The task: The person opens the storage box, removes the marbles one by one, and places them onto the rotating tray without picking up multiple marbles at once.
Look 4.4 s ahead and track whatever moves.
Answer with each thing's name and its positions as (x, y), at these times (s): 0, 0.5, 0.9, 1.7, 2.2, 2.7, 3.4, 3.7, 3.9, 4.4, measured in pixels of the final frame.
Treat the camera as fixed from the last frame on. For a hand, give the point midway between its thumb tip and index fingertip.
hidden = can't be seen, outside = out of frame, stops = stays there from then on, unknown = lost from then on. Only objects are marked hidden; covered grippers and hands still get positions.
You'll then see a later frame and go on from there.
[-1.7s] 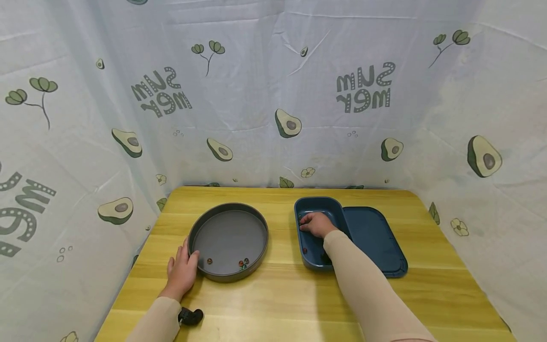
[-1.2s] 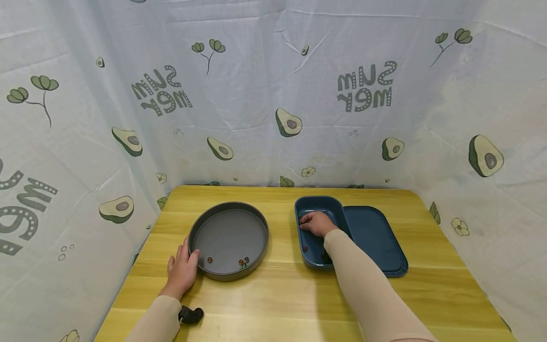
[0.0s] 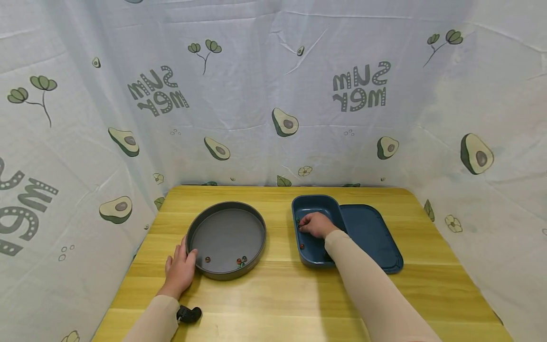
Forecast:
dark green glass marble: (300, 227) (300, 227) (300, 227) (299, 226) (300, 226) (300, 220) (265, 224) (251, 230) (247, 233) (247, 234)
right hand: (310, 231) (310, 231) (310, 231) (309, 230) (310, 229) (310, 224) (274, 226) (262, 233) (258, 236) (258, 238)

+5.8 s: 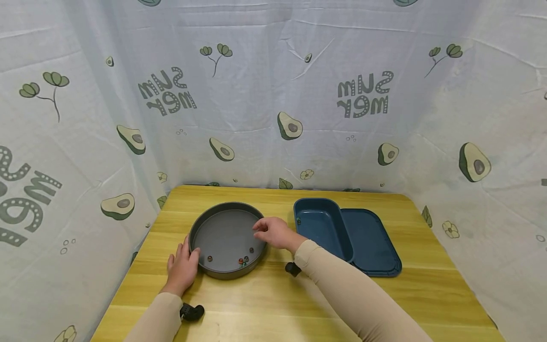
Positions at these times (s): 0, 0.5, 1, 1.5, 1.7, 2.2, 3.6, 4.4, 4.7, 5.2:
clear greenish glass marble: hidden hidden hidden hidden hidden hidden (307, 242) (291, 236) (278, 235) (270, 235)
right hand: (263, 235) (278, 219) (315, 227) (336, 266) (333, 265) (323, 265) (319, 250) (299, 238) (289, 238) (279, 238)

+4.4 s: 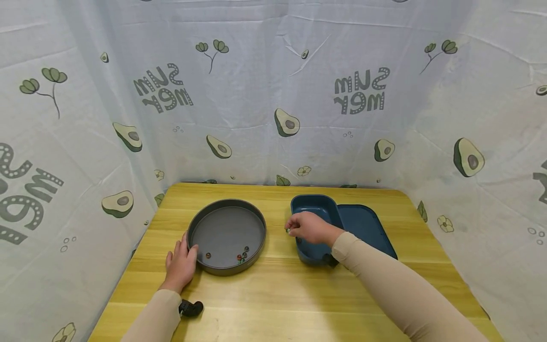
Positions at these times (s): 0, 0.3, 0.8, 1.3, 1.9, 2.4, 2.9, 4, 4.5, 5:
clear greenish glass marble: (289, 231) (276, 230) (267, 230) (261, 229) (256, 225) (242, 245) stops
right hand: (297, 234) (287, 234) (278, 234) (272, 232) (269, 228) (267, 226) (280, 223) (320, 254) (316, 254) (314, 252)

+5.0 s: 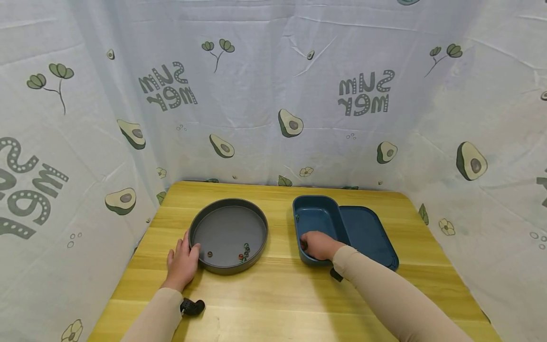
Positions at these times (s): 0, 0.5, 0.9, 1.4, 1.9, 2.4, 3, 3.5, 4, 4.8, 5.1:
red glass marble: (303, 246) (303, 245) (303, 242) (302, 235) (302, 231) (301, 227) (302, 222) (297, 218) (287, 216) (269, 218) (262, 220)
right hand: (315, 253) (315, 253) (313, 247) (310, 241) (311, 237) (310, 232) (311, 227) (306, 223) (294, 221) (277, 221) (269, 223)

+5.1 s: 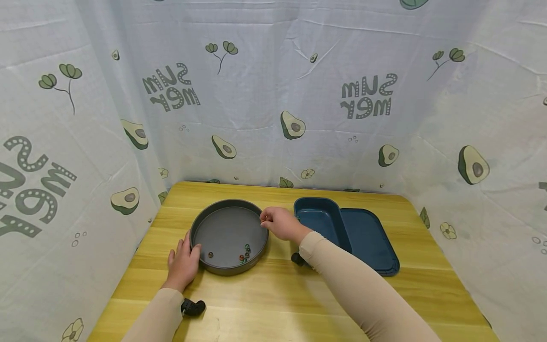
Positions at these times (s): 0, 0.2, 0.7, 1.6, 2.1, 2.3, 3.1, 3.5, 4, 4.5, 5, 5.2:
red glass marble: (263, 221) (260, 222) (253, 226) (252, 240) stops
right hand: (270, 225) (267, 226) (260, 230) (280, 210) (308, 204) (310, 210) (311, 227) stops

